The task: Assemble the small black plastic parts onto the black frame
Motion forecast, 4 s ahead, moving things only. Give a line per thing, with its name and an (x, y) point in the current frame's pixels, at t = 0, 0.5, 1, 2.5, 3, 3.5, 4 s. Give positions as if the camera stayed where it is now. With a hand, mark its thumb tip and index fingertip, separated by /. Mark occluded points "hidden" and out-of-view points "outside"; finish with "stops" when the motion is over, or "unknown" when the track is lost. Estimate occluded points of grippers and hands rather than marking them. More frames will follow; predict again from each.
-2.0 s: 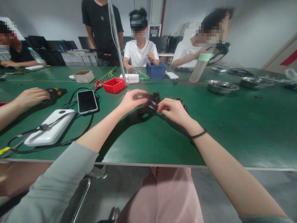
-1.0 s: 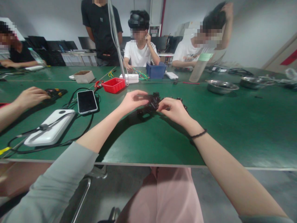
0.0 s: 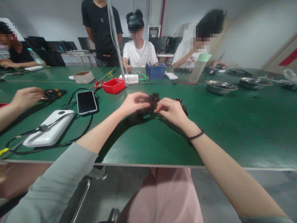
right hand: (159, 110)/(157, 113) (159, 110)/(157, 113) (159, 110)/(156, 113) (154, 111)/(155, 100) (154, 112)/(152, 97) stops

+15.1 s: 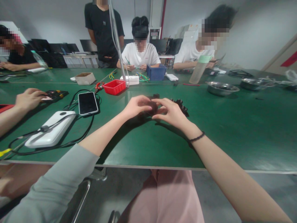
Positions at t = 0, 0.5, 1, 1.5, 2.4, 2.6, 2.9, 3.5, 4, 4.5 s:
right hand: (153, 117)/(150, 102) (152, 117)/(149, 103) (152, 110)/(151, 103) (152, 105)/(152, 107) (152, 105)/(154, 106) (151, 106)/(156, 105) (152, 108)/(156, 105) (153, 108)/(156, 103) (158, 106)/(158, 101) (158, 107)/(158, 101)

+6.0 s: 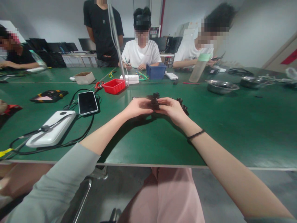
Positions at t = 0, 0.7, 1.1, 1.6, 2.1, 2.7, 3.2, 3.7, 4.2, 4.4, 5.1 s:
left hand: (153, 113)/(154, 104) (153, 114)/(154, 104) (153, 114)/(154, 104) (153, 114)/(154, 104) (153, 114)/(154, 104) (155, 108)/(154, 103) (150, 103)/(149, 101) (138, 108)/(142, 109) (138, 110)/(141, 110) (139, 112)/(141, 111) (141, 113)/(140, 112)

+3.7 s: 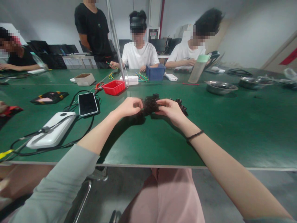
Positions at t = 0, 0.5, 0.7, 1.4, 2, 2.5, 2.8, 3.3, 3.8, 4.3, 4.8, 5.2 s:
small black plastic part: hidden hidden hidden hidden (140, 112) (139, 112) (139, 112) (141, 107) (144, 107) (145, 107) stops
left hand: (137, 109)/(141, 110) (138, 111)/(140, 111) (139, 112)/(140, 112) (141, 114)/(139, 112) (141, 114)/(140, 112) (141, 117)/(140, 112) (141, 117)/(140, 112) (142, 112)/(142, 106) (144, 112)/(145, 106) (144, 111)/(145, 106) (143, 109)/(146, 104) (144, 108)/(146, 102)

